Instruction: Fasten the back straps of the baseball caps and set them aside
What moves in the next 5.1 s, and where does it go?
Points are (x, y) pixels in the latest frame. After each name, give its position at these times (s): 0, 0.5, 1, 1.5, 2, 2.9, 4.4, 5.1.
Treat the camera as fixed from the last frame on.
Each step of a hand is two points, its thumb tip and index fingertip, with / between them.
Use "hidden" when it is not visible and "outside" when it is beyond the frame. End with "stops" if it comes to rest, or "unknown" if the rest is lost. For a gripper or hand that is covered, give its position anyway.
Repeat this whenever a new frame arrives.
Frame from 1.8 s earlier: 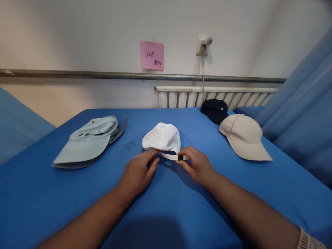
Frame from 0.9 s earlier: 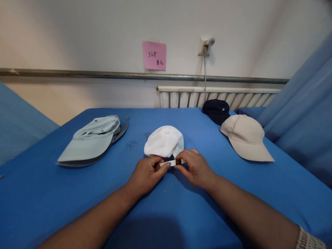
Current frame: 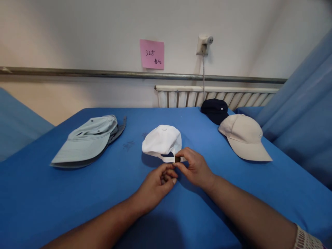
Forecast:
white CK baseball cap: (162, 140) (158, 138) stops
left hand: (176, 178)/(176, 173) (164, 159)/(162, 157) (160, 157)/(161, 156) (166, 161)/(164, 158) (166, 160)/(165, 157) (167, 158)/(168, 159) (169, 161)/(166, 162) (167, 160)/(165, 158)
right hand: (176, 163)/(175, 160) (171, 166)/(169, 161) (174, 163)/(171, 165) (175, 162)/(175, 164) (176, 155)/(176, 161) (171, 160)/(173, 163) stops

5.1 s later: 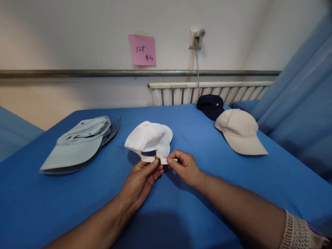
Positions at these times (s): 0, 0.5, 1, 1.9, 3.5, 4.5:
white CK baseball cap: (149, 138) (151, 136) (156, 136) (153, 135) (153, 159) (163, 167)
left hand: (161, 161)/(160, 159) (164, 167)/(162, 159) (141, 154)/(145, 141) (150, 167)/(152, 147) (130, 145)/(140, 142) (142, 151)/(146, 148)
right hand: (167, 160)/(168, 165) (168, 156)/(170, 155) (176, 149)/(177, 146) (176, 150)/(177, 150) (181, 142)/(179, 146) (183, 138)/(173, 141)

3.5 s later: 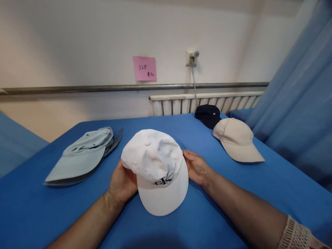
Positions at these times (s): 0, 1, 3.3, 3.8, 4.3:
white CK baseball cap: (156, 168) (164, 176) (185, 115) stops
left hand: (133, 155)/(143, 152) (145, 161)/(149, 158) (153, 163)/(153, 164) stops
right hand: (182, 151)/(180, 155) (184, 146)/(174, 150) (196, 121)/(195, 123) unknown

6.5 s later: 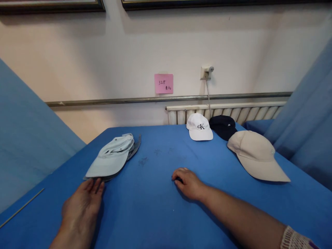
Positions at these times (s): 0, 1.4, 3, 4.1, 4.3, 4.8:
pale blue baseball cap: (112, 155) (163, 194) (193, 149) (184, 157) stops
left hand: (97, 180)/(93, 175) (156, 155)/(155, 156) (167, 165)/(165, 151) (169, 181)/(180, 176) (170, 184)/(179, 186) (163, 177)/(171, 179)
right hand: (177, 182)/(172, 181) (185, 158)/(177, 162) (195, 151)/(195, 150) (192, 157)/(190, 152) (192, 157)/(189, 153) (188, 166)/(183, 157)

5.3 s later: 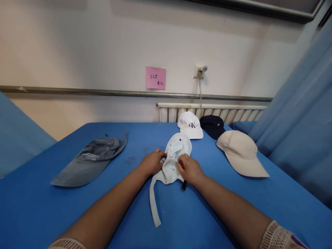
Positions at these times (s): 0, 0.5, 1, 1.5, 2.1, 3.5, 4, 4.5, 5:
pale blue baseball cap: (174, 159) (168, 155) (168, 156) (169, 155) (169, 155) (170, 154) (170, 154) (166, 155) (166, 156)
left hand: (168, 162)/(167, 159) (147, 154)/(147, 154) (155, 176)/(159, 173) (165, 185)/(169, 186) (165, 184)/(170, 184) (157, 174)/(160, 172) (163, 202)/(166, 202) (168, 179)/(165, 186) (169, 180)/(165, 185)
right hand: (179, 164)/(178, 164) (183, 160)/(180, 158) (182, 181)/(180, 177) (175, 189)/(180, 180) (176, 186)/(179, 179) (187, 182)/(181, 181) (185, 180)/(182, 180) (180, 179)/(178, 173) (180, 182)/(176, 176)

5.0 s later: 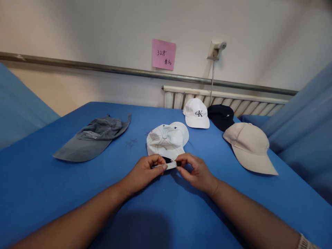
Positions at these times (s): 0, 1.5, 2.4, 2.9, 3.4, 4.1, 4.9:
left hand: (169, 166)/(164, 170) (169, 169)/(163, 175) (169, 169)/(164, 176) (170, 170)/(164, 177) (168, 172)/(163, 178) (171, 172)/(171, 167) (171, 168)/(171, 174)
right hand: (180, 169)/(176, 163) (177, 173)/(176, 171) (177, 174)/(175, 172) (177, 175)/(174, 173) (176, 176)/(174, 174) (177, 170)/(175, 167) (177, 171)/(177, 166)

